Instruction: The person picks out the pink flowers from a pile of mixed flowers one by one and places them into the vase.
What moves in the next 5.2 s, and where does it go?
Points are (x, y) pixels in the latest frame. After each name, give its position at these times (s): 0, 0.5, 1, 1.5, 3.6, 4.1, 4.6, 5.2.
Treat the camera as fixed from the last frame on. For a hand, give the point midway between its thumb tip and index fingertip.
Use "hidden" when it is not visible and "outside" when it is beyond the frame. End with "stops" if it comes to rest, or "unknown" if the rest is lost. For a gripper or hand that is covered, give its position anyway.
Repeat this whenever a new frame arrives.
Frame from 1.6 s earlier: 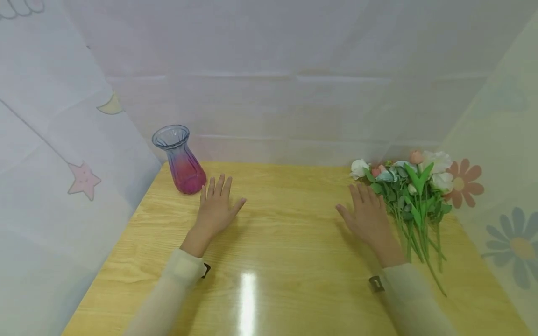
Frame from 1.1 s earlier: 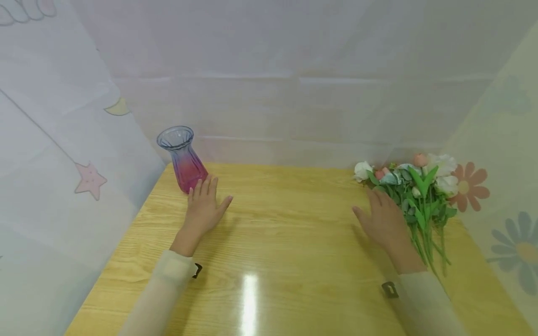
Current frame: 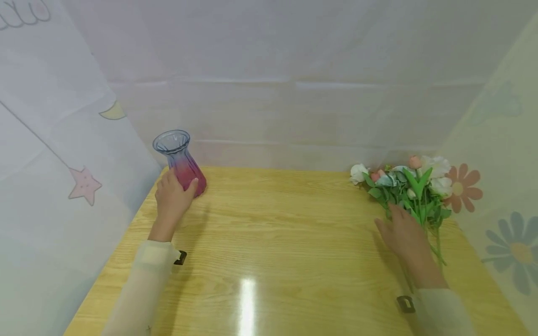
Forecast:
blue and magenta glass vase: (182, 165) (182, 165) (182, 165) (182, 166) (200, 177) (213, 182) (227, 188) (240, 194)
left hand: (187, 174) (184, 169) (179, 162) (182, 155) (205, 163) (222, 170) (234, 177) (250, 182)
right hand: (390, 212) (403, 213) (418, 217) (432, 220) unknown

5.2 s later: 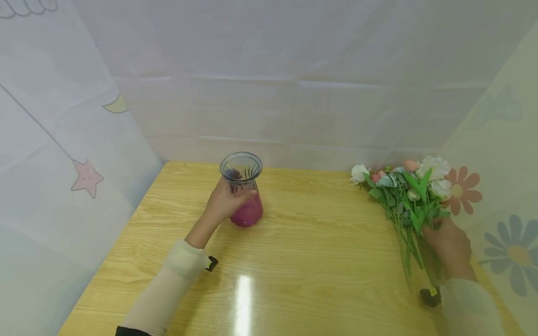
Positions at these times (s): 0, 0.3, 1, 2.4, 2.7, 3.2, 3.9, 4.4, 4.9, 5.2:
blue and magenta glass vase: (244, 190) (247, 193) (258, 199) (266, 206) stops
pink tulip with green leaves: (424, 200) (423, 198) (423, 199) (432, 182) (433, 169) (434, 161) (415, 147) (406, 135) (381, 124) (366, 117)
left hand: (253, 180) (257, 182) (269, 191) (279, 200) stops
right hand: (439, 227) (443, 235) (435, 227) (434, 202) (432, 197) (423, 190) (392, 177) (382, 166) (358, 157) (342, 151)

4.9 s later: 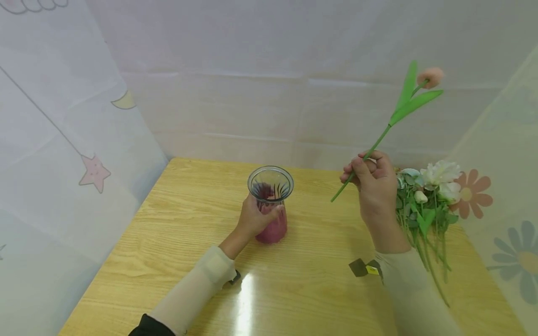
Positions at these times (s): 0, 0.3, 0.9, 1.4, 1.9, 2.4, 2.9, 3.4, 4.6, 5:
pink tulip with green leaves: (390, 125) (374, 117) (342, 113) (334, 115) (324, 120) (315, 125) (298, 131) (294, 136) (264, 185) (266, 189)
right hand: (364, 158) (348, 152) (318, 149) (310, 149) (303, 154) (296, 159) (288, 165) (283, 168) (282, 175) (286, 175)

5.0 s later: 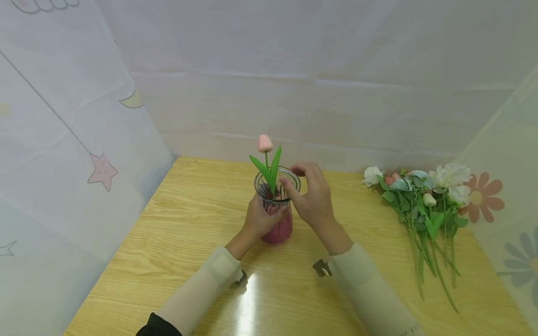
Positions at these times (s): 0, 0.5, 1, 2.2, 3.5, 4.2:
right hand: (292, 175) (302, 175) (316, 177) (361, 193) (408, 218) (422, 235)

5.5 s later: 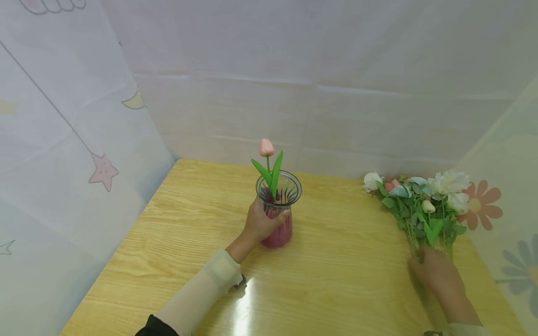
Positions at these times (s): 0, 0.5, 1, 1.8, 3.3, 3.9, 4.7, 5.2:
pale blue flower stem: (417, 218) (419, 218) (419, 221) (409, 215) (364, 220) (356, 226) stops
right hand: (422, 254) (426, 260) (437, 254) (427, 240) (385, 241) (371, 245) (386, 247) (405, 250)

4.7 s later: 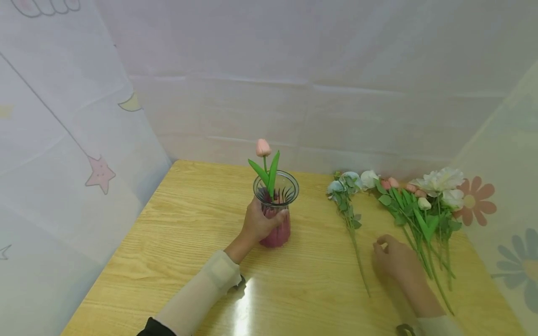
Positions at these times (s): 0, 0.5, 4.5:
cream tulip with green leaves: (428, 241) (428, 241) (410, 224)
right hand: (384, 244) (402, 247) (421, 250)

